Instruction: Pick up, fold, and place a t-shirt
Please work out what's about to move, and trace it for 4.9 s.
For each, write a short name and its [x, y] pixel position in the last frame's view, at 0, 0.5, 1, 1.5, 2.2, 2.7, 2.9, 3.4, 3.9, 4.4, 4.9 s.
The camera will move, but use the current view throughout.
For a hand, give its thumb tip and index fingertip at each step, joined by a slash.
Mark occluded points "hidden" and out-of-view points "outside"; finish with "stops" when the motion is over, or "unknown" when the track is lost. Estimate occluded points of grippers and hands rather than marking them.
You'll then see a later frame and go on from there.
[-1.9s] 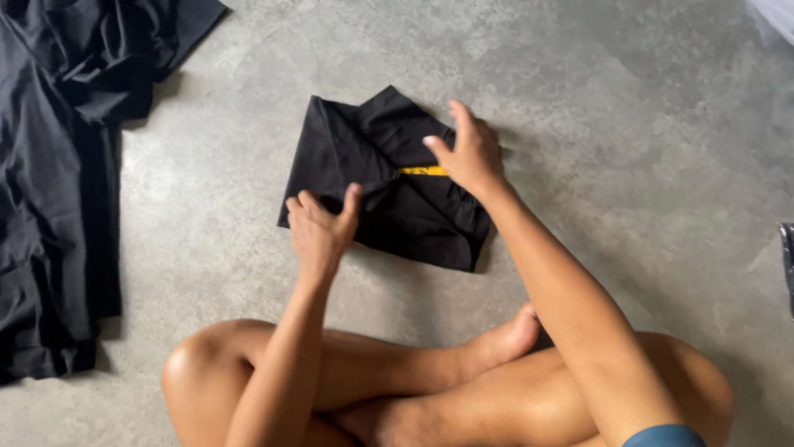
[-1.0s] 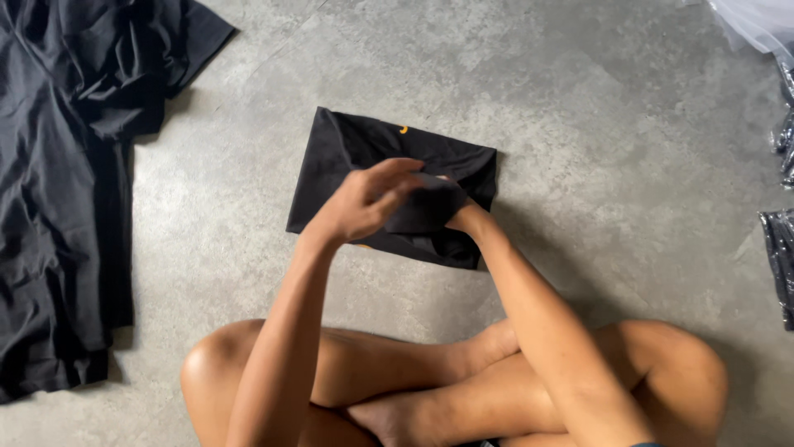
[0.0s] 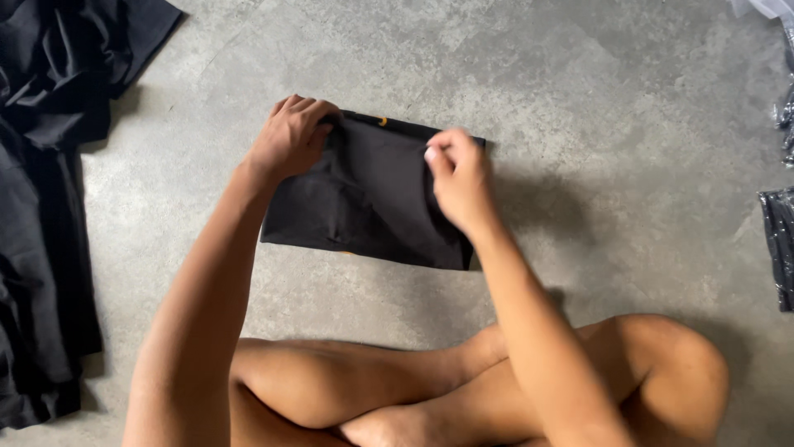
black printed t-shirt: [375, 190] [374, 190] [374, 186] [424, 186] [424, 209] [414, 178] [410, 182] stops
left hand: [333, 130]/[337, 118] [313, 101]/[297, 101] [476, 287]/[466, 242] [442, 288]/[460, 281] [328, 127]/[293, 120] [375, 275]/[349, 283] [375, 277]/[350, 281] [404, 249]/[381, 211] [365, 141]/[339, 107] [501, 183]/[476, 136] [519, 190]/[488, 137]
right hand: [431, 149]/[430, 144] [474, 138]/[480, 136] [460, 148]/[473, 145] [534, 208]/[518, 203] [521, 104]/[549, 66] [479, 220]/[507, 204] [484, 231]/[498, 222] [423, 224]/[424, 188] [431, 135]/[440, 97] [493, 91]/[505, 66] outside

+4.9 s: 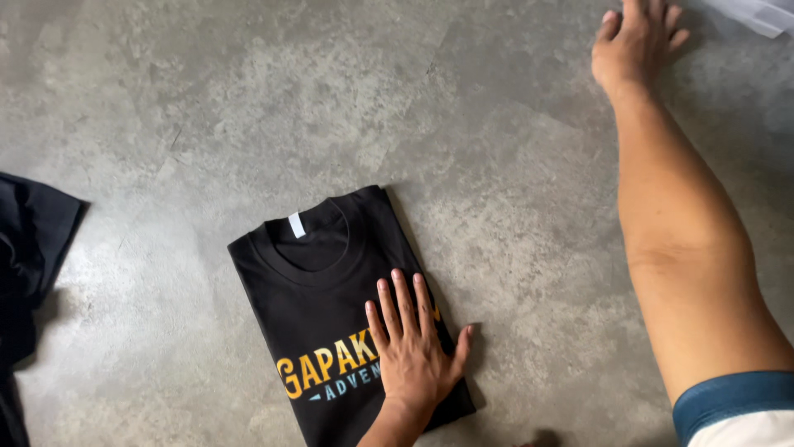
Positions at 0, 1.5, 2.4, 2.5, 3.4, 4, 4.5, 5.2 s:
black printed t-shirt: [351, 325] [351, 325] [350, 313] [347, 309] [415, 384] [421, 373] [421, 376] [432, 422]
clear plastic zip bag: hidden [380, 338] [313, 396] [304, 409] outside outside stops
left hand: [472, 327]/[417, 276] outside outside/[394, 436] outside/[384, 443] outside outside [399, 393]/[391, 391] outside/[425, 401]
right hand: [614, 18]/[619, 5] [494, 360]/[527, 343] [446, 365]/[464, 343] [442, 367]/[465, 346] outside/[397, 407] [443, 365]/[446, 347] [447, 397]/[482, 324] [435, 390]/[403, 339]

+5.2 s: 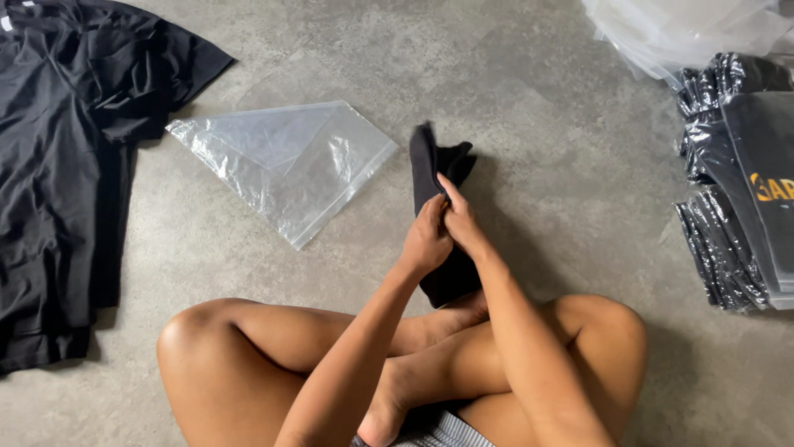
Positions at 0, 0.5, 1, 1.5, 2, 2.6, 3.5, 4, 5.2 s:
black printed t-shirt: [444, 217] [444, 223] [422, 216] [394, 237] [382, 266] [415, 229] [432, 201] [431, 202] [424, 196]
clear plastic zip bag: [288, 164] [288, 164] [289, 167] [280, 188] [291, 188] [414, 194] [435, 195] [432, 202] [434, 185]
left hand: [445, 231]/[446, 196] [325, 232]/[316, 211] [331, 205]/[334, 203] [313, 213]/[309, 216] [329, 202]/[325, 210] [393, 260]/[339, 215] [463, 341]/[467, 334] [421, 269]/[416, 237] [445, 200]/[421, 166]
right hand: [447, 210]/[435, 172] [445, 209]/[456, 184] [429, 216]/[427, 187] [401, 237]/[389, 211] [379, 265]/[347, 252] [420, 222]/[422, 192] [442, 194]/[443, 179] [449, 228]/[463, 204] [391, 247]/[389, 245]

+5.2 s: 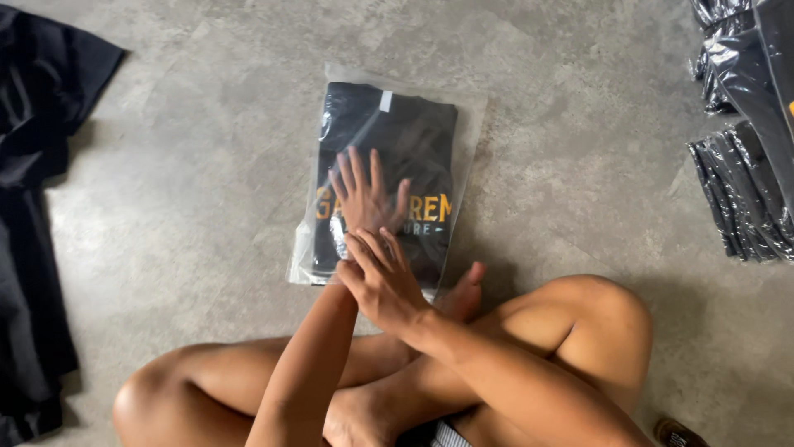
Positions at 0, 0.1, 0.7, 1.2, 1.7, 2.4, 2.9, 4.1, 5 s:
black printed t-shirt: [385, 186] [387, 184] [405, 163] [411, 147] [377, 162] [362, 166] [360, 161] [346, 164] [346, 164]
clear plastic zip bag: [387, 184] [389, 180] [406, 162] [404, 162] [375, 166] [370, 163] [366, 159] [359, 151] [368, 158]
left hand: [411, 186]/[376, 150] [413, 167]/[376, 130] [444, 137]/[418, 91] [390, 177]/[377, 140] [362, 269]/[348, 209] [361, 252]/[346, 222] [368, 256]/[355, 220] [328, 257]/[267, 243] [326, 255]/[267, 243]
right hand: [346, 269]/[345, 266] [346, 266]/[342, 254] [356, 262]/[330, 247] [446, 167]/[476, 141] [443, 180]/[464, 161] [455, 222]/[461, 207] [444, 216]/[457, 199] [365, 268]/[348, 256] [405, 246]/[399, 238]

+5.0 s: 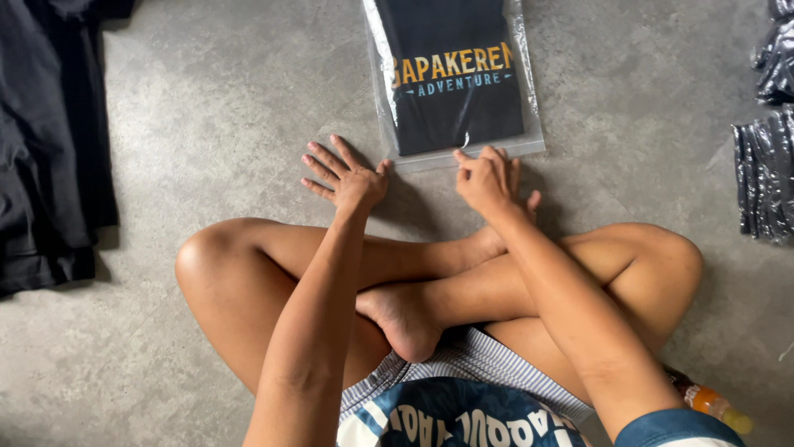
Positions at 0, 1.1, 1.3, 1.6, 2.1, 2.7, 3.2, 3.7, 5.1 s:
black printed t-shirt: [452, 62] [445, 57] [448, 60] [458, 58] [474, 128] outside outside outside hidden
clear plastic zip bag: [454, 68] [446, 63] [448, 67] [449, 63] [462, 134] [759, 115] outside outside hidden
black t-shirt: [47, 112] [47, 112] [47, 112] [47, 112] [47, 112] [47, 112] hidden hidden outside
left hand: [388, 161]/[332, 138] [384, 167]/[371, 175] [397, 170]/[391, 179] [403, 167]/[404, 174] [435, 206]/[446, 237] [580, 97]/[599, 96] outside/[789, 90] [541, 163]/[555, 129] [120, 222]/[62, 216]
right hand: [464, 168]/[457, 160] [538, 145]/[537, 147] [530, 143]/[531, 142] [520, 120]/[514, 137] [526, 132]/[538, 124] outside outside outside [611, 190]/[627, 171]

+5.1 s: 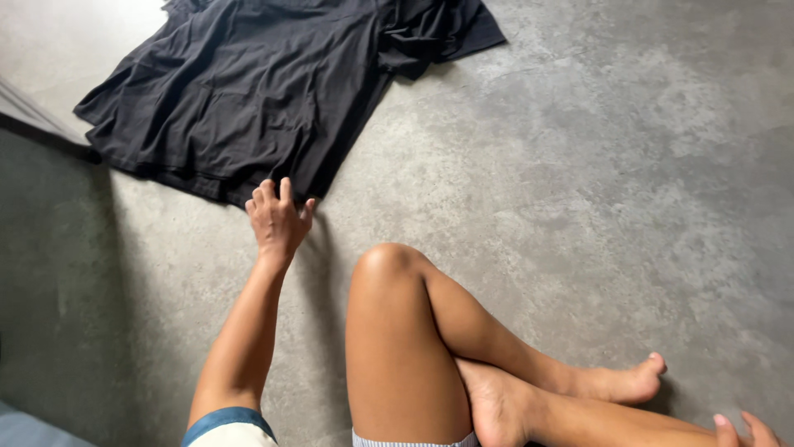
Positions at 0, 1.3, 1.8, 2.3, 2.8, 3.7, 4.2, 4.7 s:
black t-shirt: [254, 87] [577, 388] [662, 269] [708, 205] [618, 200] [616, 227] [609, 220] [620, 174]
left hand: [309, 202]/[285, 180] outside unknown
right hand: [719, 418]/[745, 410] [568, 264]/[565, 249] unknown

